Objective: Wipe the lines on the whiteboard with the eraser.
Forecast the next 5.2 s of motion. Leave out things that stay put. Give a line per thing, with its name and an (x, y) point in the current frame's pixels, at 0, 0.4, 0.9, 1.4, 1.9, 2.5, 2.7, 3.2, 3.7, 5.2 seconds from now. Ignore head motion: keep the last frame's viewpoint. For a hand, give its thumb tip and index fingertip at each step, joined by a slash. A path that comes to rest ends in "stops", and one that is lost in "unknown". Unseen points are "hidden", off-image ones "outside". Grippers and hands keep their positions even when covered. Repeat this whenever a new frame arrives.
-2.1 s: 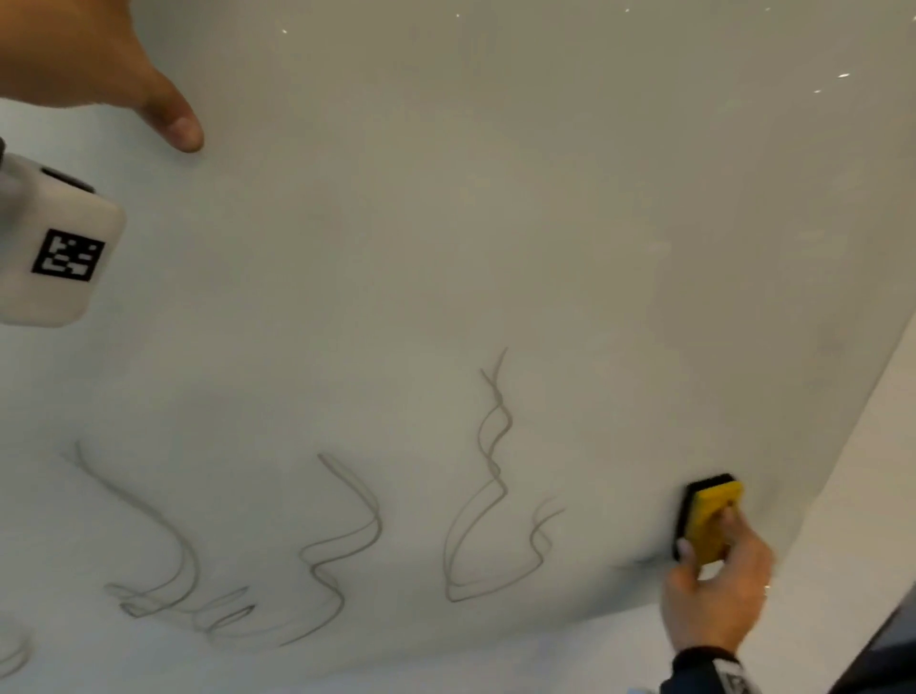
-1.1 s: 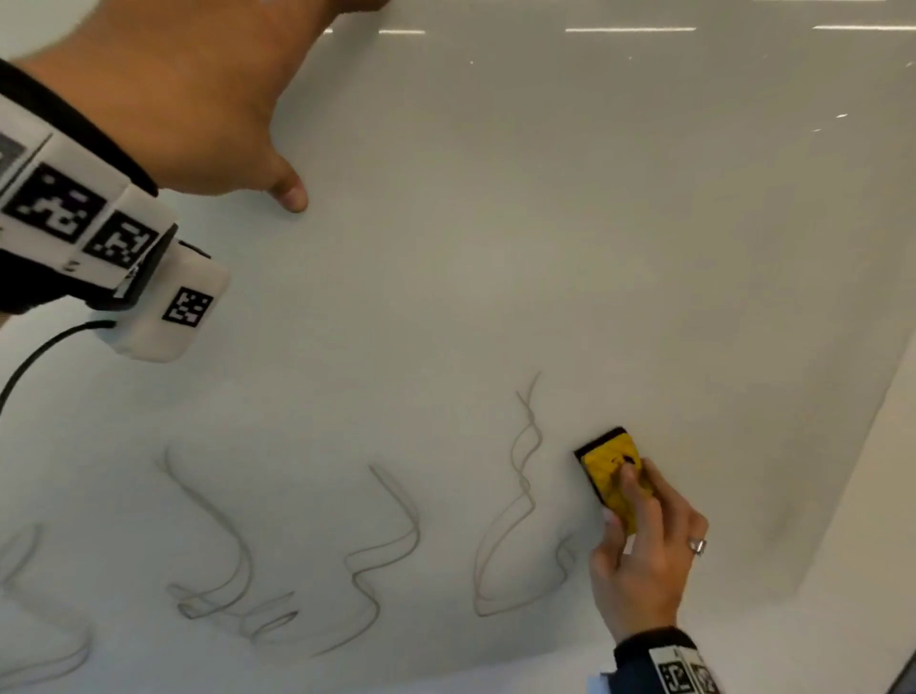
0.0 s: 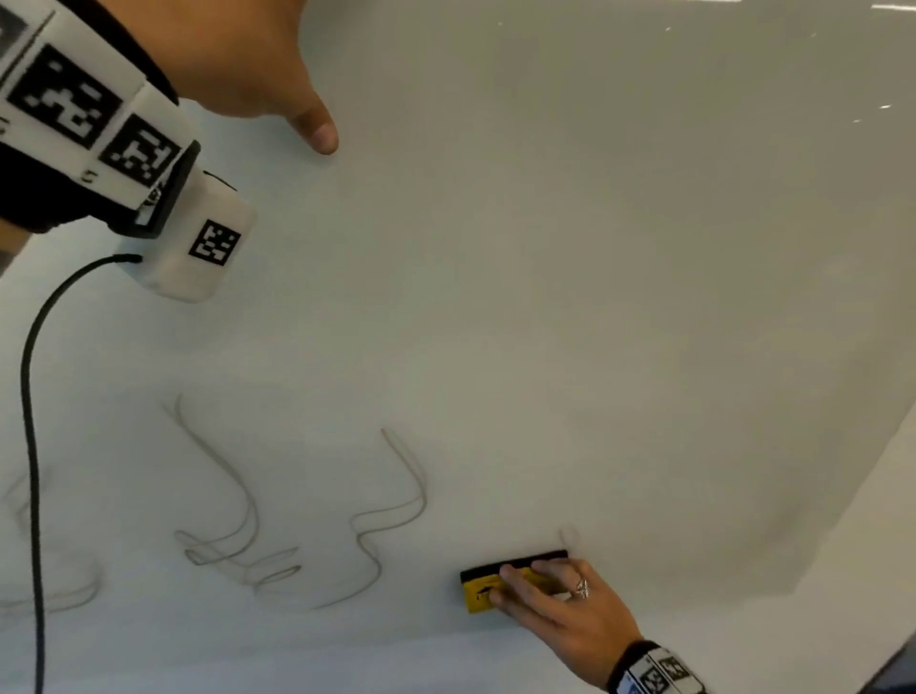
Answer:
yellow and black whiteboard eraser: hidden hidden hidden (392, 414) (356, 511) (305, 522) (246, 497) (209, 481) (231, 400) (87, 599)

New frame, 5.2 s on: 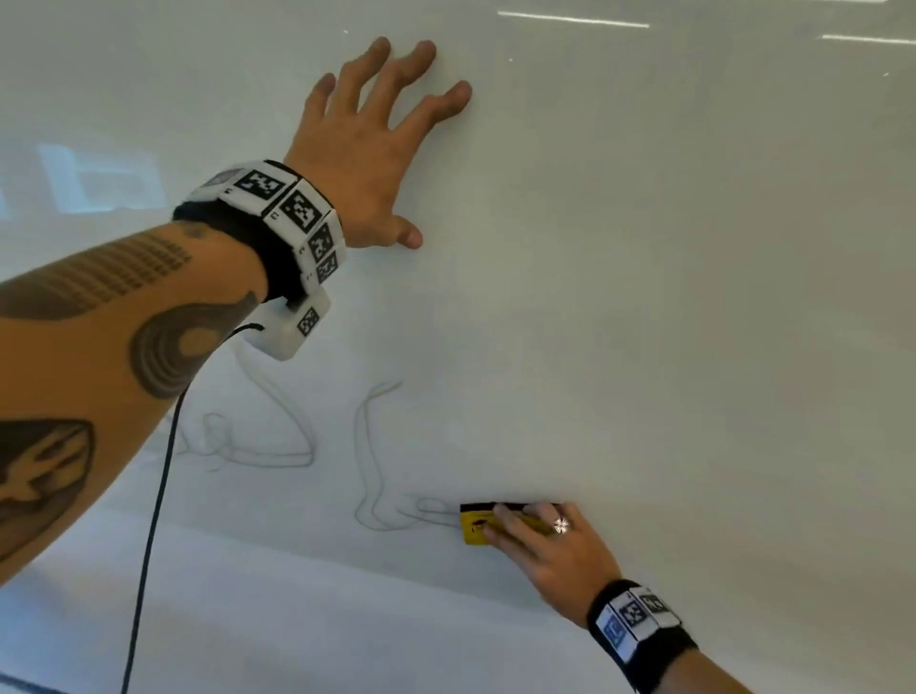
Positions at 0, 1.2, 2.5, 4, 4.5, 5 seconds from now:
yellow and black whiteboard eraser: (508, 524) (423, 520) (344, 365) (230, 468) (175, 468) (166, 450)
left hand: (412, 243)/(452, 88) (368, 188)/(376, 51) (314, 199)/(335, 69) (55, 119)/(40, 31) outside outside
right hand: (532, 534)/(495, 521) (433, 534)/(410, 518) (372, 398)/(340, 362) (235, 479)/(221, 464) (179, 475)/(170, 463) (175, 460)/(160, 446)

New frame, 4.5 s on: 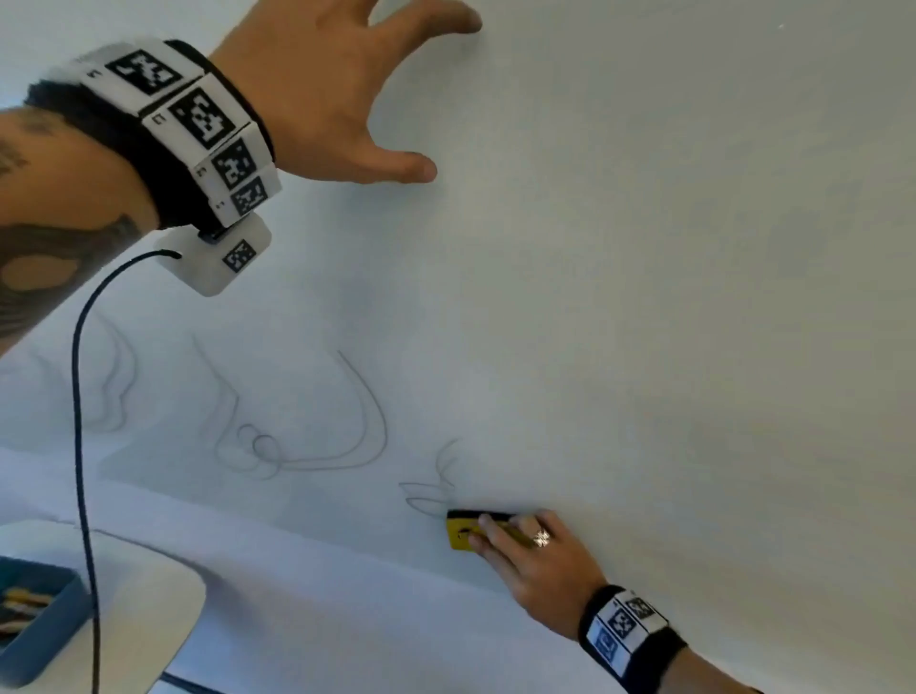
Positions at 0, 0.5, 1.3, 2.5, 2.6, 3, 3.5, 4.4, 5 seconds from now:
yellow and black whiteboard eraser: (495, 532) (484, 510) (416, 395) (303, 389) (286, 333) (254, 434) (263, 508) (161, 297) (101, 303)
left hand: (430, 158)/(451, 10) (396, 178)/(437, 22) (391, 182)/(448, 22) unknown
right hand: (509, 543)/(481, 523) (505, 526)/(472, 503) (447, 415)/(408, 382) (325, 409)/(293, 385) (316, 363)/(280, 329) (263, 443)/(246, 430) (259, 510)/(260, 508) (178, 327)/(153, 297) (110, 319)/(96, 302)

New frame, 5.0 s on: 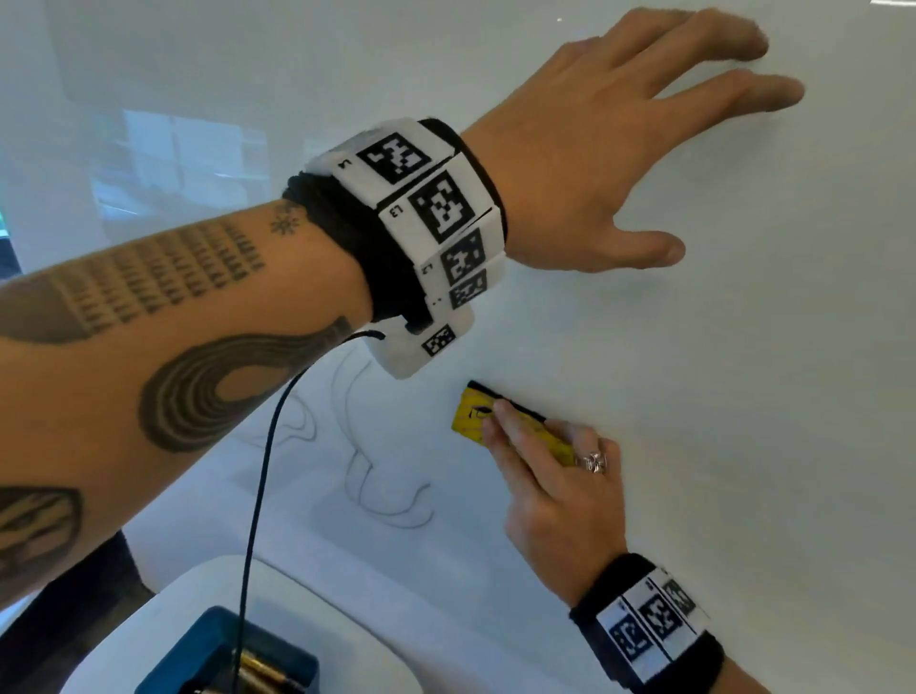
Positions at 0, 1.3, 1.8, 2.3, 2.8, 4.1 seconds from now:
yellow and black whiteboard eraser: (510, 425) (369, 392) (381, 387) (386, 509) (322, 475) (255, 434)
left hand: (685, 241)/(762, 83) (355, 182)/(352, 76) (349, 188)/(349, 74) (349, 190)/(350, 75) (339, 181)/(347, 80) (197, 170)/(202, 55)
right hand: (531, 454)/(495, 419) (388, 417)/(362, 389) (399, 406)/(371, 381) (390, 513)/(381, 499) (327, 483)/(315, 465) (259, 439)/(251, 426)

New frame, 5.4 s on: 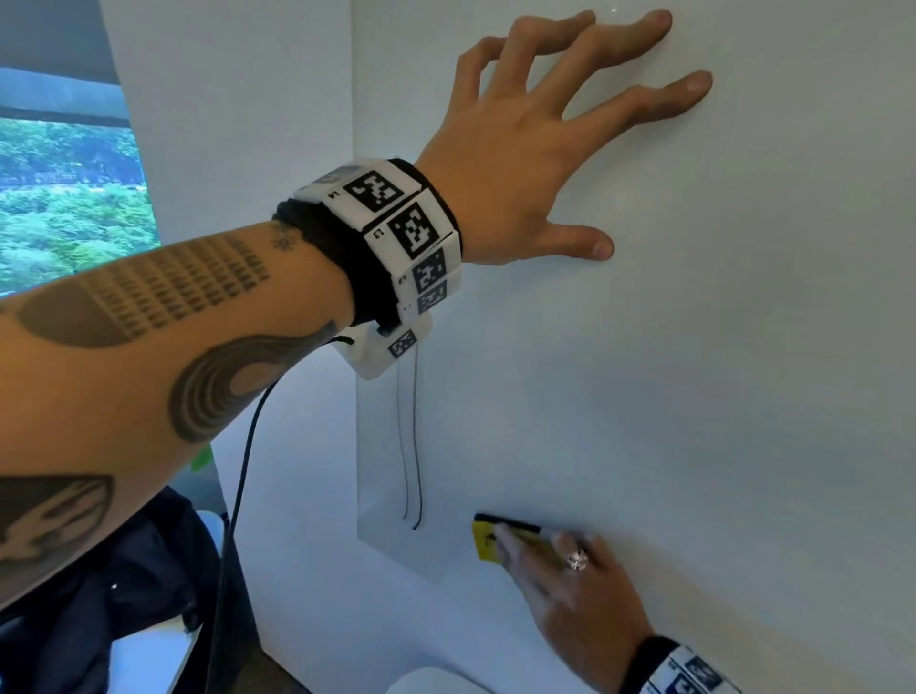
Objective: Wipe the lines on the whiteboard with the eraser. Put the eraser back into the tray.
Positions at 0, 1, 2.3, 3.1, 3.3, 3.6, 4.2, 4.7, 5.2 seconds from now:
yellow and black whiteboard eraser: (520, 542) (405, 397) (438, 564) (469, 596) (495, 537) (419, 563) outside outside outside
left hand: (619, 254)/(676, 78) (579, 145)/(675, 77) (583, 147)/(669, 80) (554, 146)/(667, 84) (556, 151)/(673, 83) (569, 146)/(674, 78) (646, 309)/(683, 247) outside outside
right hand: (535, 554)/(501, 531) (419, 423)/(396, 391) (445, 583)/(434, 558) (479, 624)/(471, 610) (510, 558)/(479, 532) (420, 593)/(412, 567) outside/(569, 671) outside outside

